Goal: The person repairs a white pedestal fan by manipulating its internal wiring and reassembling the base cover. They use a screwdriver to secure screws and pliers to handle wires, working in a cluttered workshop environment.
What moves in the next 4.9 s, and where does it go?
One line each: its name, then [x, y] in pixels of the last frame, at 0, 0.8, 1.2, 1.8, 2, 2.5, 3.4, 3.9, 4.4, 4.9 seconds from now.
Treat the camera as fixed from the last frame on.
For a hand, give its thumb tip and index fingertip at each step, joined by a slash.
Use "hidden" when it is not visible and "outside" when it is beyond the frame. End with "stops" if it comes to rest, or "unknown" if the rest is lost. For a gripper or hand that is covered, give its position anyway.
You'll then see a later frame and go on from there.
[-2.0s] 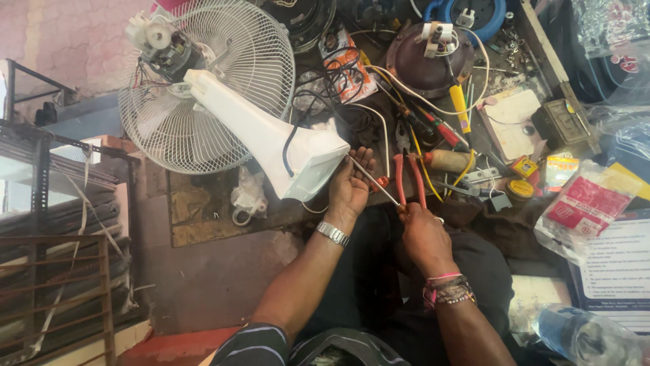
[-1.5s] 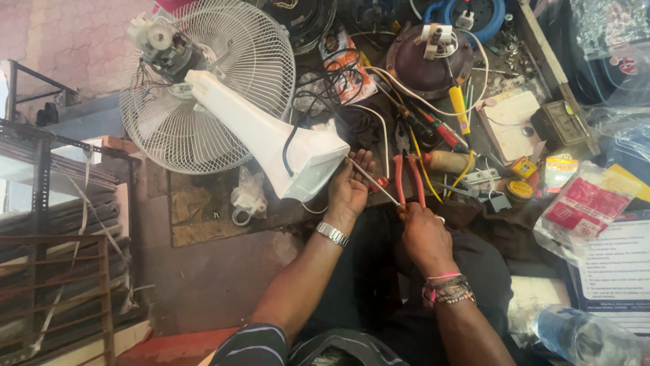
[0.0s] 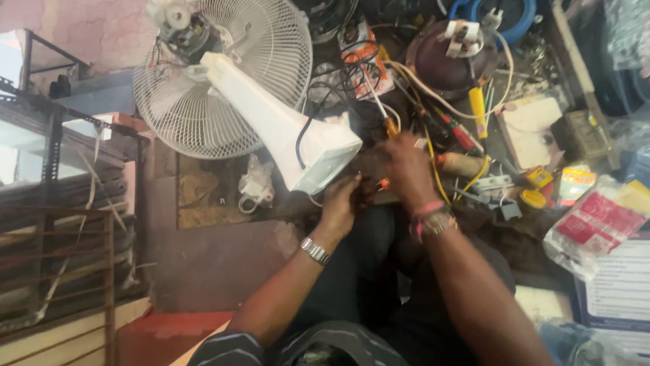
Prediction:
white fan with wire grille: [259, 104] [255, 101] [256, 99] [241, 78] [238, 75] [236, 61] [228, 48] [227, 38] [230, 34] [233, 32]
orange-handled screwdriver: [386, 117] [380, 109] [380, 109] [380, 109] [380, 109] [380, 109] [455, 105] [458, 132] [393, 165] [382, 165]
left hand: [357, 179]/[364, 181] [313, 191]/[274, 176] [319, 159]/[287, 148] [290, 120]/[272, 102] [288, 119]/[269, 100] [286, 110]/[264, 84] [278, 91]/[252, 63] [277, 82]/[251, 54] [280, 74]/[250, 45] [283, 70]/[254, 41]
right hand: [384, 158]/[382, 148] [373, 130]/[374, 129] [376, 127]/[373, 120] [362, 132]/[358, 124] [362, 130]/[358, 122] [366, 158]/[362, 157] [500, 137]/[513, 128] [511, 163]/[529, 146] [447, 189]/[462, 172] [424, 192]/[447, 172]

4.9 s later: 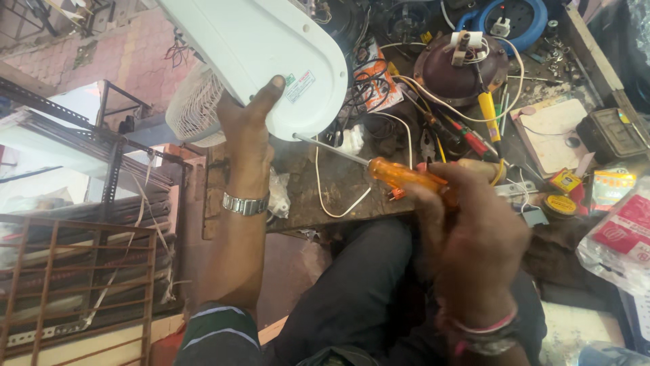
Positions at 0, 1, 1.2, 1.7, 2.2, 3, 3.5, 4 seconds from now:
left hand: [280, 81]/[259, 58] [284, 81]/[262, 61] [285, 82]/[262, 60] [288, 82]/[264, 60] [281, 83]/[261, 61] [288, 87]/[269, 67] [294, 90]/[270, 70] [292, 91]/[273, 70]
right hand: [410, 190]/[432, 168] [398, 188]/[419, 166] [408, 199]/[426, 166] [396, 190]/[418, 167] [399, 194]/[410, 176] [400, 198]/[406, 180] [406, 194]/[417, 179] [406, 192]/[421, 181]

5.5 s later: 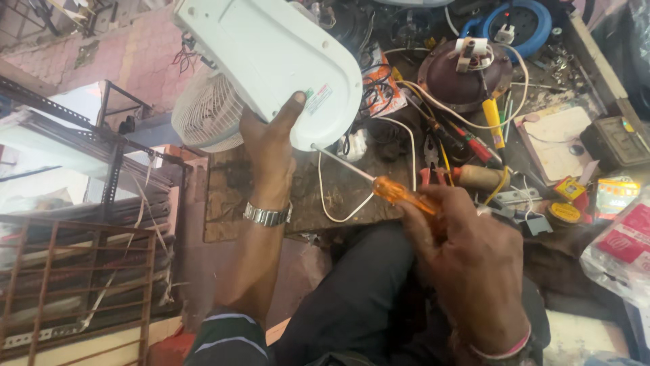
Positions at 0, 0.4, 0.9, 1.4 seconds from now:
orange-handled screwdriver: [376, 182] [375, 182] [377, 183] [407, 179]
left hand: [300, 98]/[278, 77] [303, 97]/[280, 80] [305, 100]/[282, 80] [308, 111]/[285, 91]
right hand: [405, 215]/[421, 193] [403, 220]/[414, 191] [405, 213]/[409, 188] [450, 196]/[465, 167]

